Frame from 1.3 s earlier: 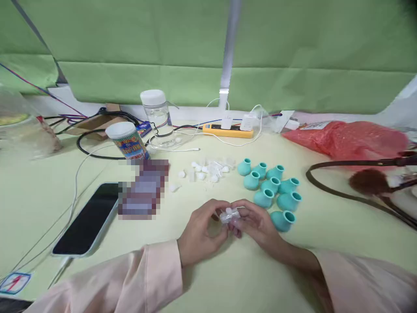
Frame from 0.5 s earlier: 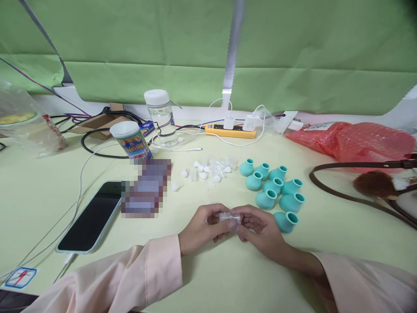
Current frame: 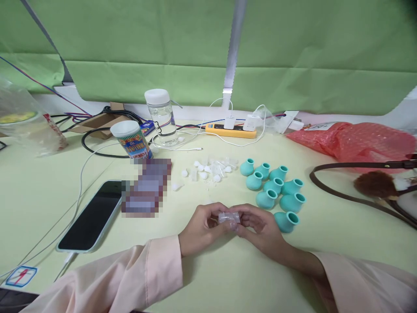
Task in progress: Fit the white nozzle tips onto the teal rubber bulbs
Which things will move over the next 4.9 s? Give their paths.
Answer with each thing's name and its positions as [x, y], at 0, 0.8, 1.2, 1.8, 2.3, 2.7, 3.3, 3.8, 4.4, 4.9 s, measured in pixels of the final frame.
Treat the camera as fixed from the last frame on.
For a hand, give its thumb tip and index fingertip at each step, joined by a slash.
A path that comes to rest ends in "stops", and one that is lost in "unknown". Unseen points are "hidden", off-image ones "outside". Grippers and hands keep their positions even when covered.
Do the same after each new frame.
clear plastic connector: [229, 218] [229, 216] [216, 207] [217, 203] [217, 207] [216, 205] [217, 216] [218, 222] [219, 227] hidden
teal rubber bulb: [266, 199] [266, 199] [266, 199] [249, 201] [232, 227] [246, 227] [242, 223] [238, 233] [240, 232] [239, 236]
left hand: [239, 224]/[235, 222] [240, 228]/[236, 217] [227, 213]/[217, 209] [222, 212]/[221, 202] [227, 210]/[227, 200] [217, 213]/[227, 202] [215, 215]/[218, 215] [222, 203]/[214, 217] [222, 209]/[215, 223] [224, 220]/[218, 233]
right hand: [233, 225]/[229, 215] [233, 225]/[229, 213] [242, 223]/[235, 206] [255, 205]/[243, 201] [236, 234]/[230, 217] [244, 233]/[233, 215] [239, 230]/[234, 216] [236, 238]/[230, 227] [234, 239]/[230, 218] [227, 228]/[222, 221]

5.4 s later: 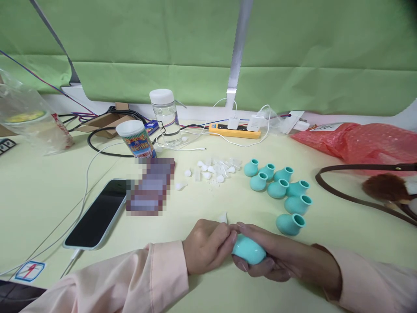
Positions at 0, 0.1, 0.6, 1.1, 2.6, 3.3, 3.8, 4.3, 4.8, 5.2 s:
clear plastic connector: hidden hidden [222, 232] [224, 240] [241, 223] [235, 211] [235, 214] [236, 215] [234, 213] [236, 222]
teal rubber bulb: [249, 249] [249, 250] [247, 243] [245, 242] [263, 243] [254, 227] [254, 227] [254, 229] [252, 226] [244, 243]
white nozzle tip: [223, 218] [223, 218] hidden hidden [225, 220] [223, 203] [226, 204] [228, 206] [226, 205] [231, 210]
left hand: [232, 235]/[230, 252] [233, 239]/[230, 256] [222, 212]/[221, 229] [225, 221]/[222, 236] [229, 224]/[221, 220] [224, 201]/[222, 204] [230, 205]/[229, 207] [233, 209]/[230, 213] [230, 207]/[231, 205] [223, 200]/[231, 200]
right hand: [233, 220]/[232, 248] [232, 220]/[236, 256] [234, 250]/[229, 224] [232, 254]/[237, 254] [249, 252]/[247, 245] [237, 231]/[244, 229] [236, 229]/[246, 232] [235, 229]/[243, 233] [236, 228]/[240, 226] [235, 235]/[236, 230]

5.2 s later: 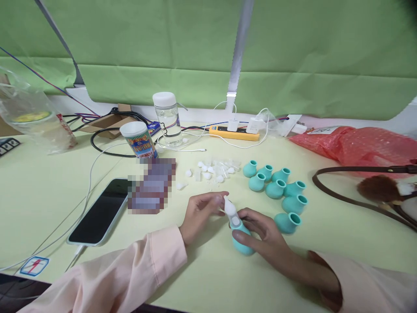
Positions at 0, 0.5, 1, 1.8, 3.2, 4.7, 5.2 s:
clear plastic connector: [234, 218] [315, 139] [296, 157] stops
teal rubber bulb: [242, 238] [300, 155] [287, 165] stops
white nozzle tip: [229, 207] [326, 123] [300, 150] [303, 152] stops
clear plastic connector: [198, 175] [198, 175] [198, 175] [198, 175] hidden [226, 220] [224, 223]
left hand: [222, 197]/[229, 198] [215, 199]/[223, 189] [220, 207]/[221, 190] [207, 195]/[216, 192] [207, 189]/[211, 175] [231, 210]/[230, 208] [232, 210]/[229, 216]
right hand: [233, 231]/[234, 226] [302, 152]/[308, 143] [287, 163]/[292, 162] [302, 182]/[301, 175] [227, 233]/[228, 233] [230, 218]/[229, 219] [230, 226]/[229, 228]

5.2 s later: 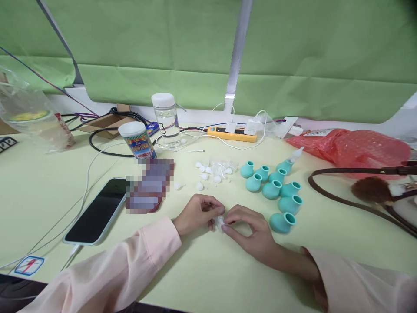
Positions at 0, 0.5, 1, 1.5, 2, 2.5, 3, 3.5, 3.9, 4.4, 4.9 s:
clear plastic connector: [220, 223] [224, 216] [223, 216] [222, 215] [220, 215] [221, 215] [219, 214] [226, 215] [226, 215] [226, 214] [231, 217]
left hand: [229, 210]/[226, 216] [226, 221]/[227, 214] [225, 225]/[225, 213] [227, 220]/[226, 212] [229, 221]/[226, 211] [228, 219]/[226, 210] [228, 218]/[225, 209] [229, 224]/[229, 211] [228, 221]/[227, 211] [229, 221]/[228, 212] [236, 198]/[247, 179]
right hand: [226, 225]/[225, 227] [233, 216]/[231, 215] [230, 219]/[229, 217] [231, 216]/[229, 218] [231, 220]/[226, 219] [230, 215]/[228, 217] [231, 220]/[224, 216] [230, 210]/[230, 210] [227, 212]/[225, 222] [228, 211]/[227, 219] [229, 212]/[230, 219]

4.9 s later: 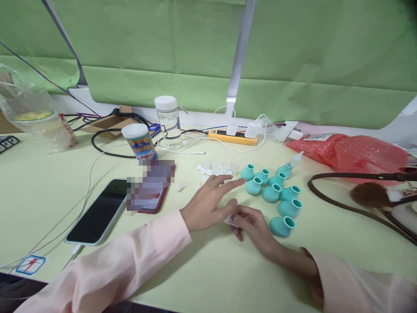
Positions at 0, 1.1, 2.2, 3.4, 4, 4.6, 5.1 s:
clear plastic connector: [231, 219] [244, 215] [241, 221] [238, 227] [238, 227] [238, 232] [241, 224]
teal rubber bulb: [253, 186] [222, 216] [221, 223] [224, 232] stops
left hand: [237, 201]/[248, 183] [228, 221]/[236, 213] [240, 230]/[242, 225] [236, 234]/[238, 225] [235, 237]/[234, 225] [235, 245]/[230, 244] [237, 234]/[236, 233]
right hand: [229, 214]/[231, 222] [243, 217]/[241, 215] [240, 223]/[238, 220] [236, 214]/[247, 235] [235, 214]/[248, 236] [234, 228]/[246, 246] [233, 239]/[238, 233]

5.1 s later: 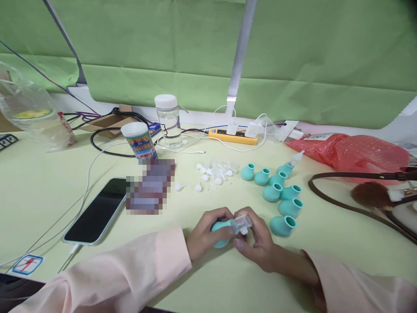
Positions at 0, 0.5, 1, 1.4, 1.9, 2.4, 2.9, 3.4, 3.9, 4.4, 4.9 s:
clear plastic connector: [242, 223] [246, 215] [229, 212] [230, 209] [232, 210] [234, 213] [231, 213] [232, 217] [233, 211] [232, 218] [259, 203]
teal rubber bulb: [222, 233] [229, 223] [242, 229] [243, 229] [244, 228] [247, 227] [244, 227] [244, 238] [242, 231] [244, 236] [259, 218]
white nozzle tip: [198, 187] [206, 192] [216, 199] [223, 199] [225, 201] [226, 203] [222, 204] [224, 208] [225, 203] [223, 209] [256, 193]
left hand: [237, 233]/[236, 232] [212, 193]/[214, 187] [220, 202]/[218, 197] [226, 205]/[224, 197] [228, 205]/[228, 199] [232, 210]/[228, 203] [230, 207]/[233, 212] [230, 211]/[240, 217] [230, 204]/[236, 207] [229, 208]/[237, 215] [215, 196]/[223, 190]
right hand: [233, 239]/[238, 233] [236, 218]/[239, 217] [231, 217]/[230, 223] [231, 216]/[230, 222] [232, 217]/[233, 221] [233, 220]/[232, 222] [230, 222]/[231, 222] [231, 222]/[234, 235] [230, 217]/[231, 227] [229, 222]/[232, 232] [255, 208]/[255, 201]

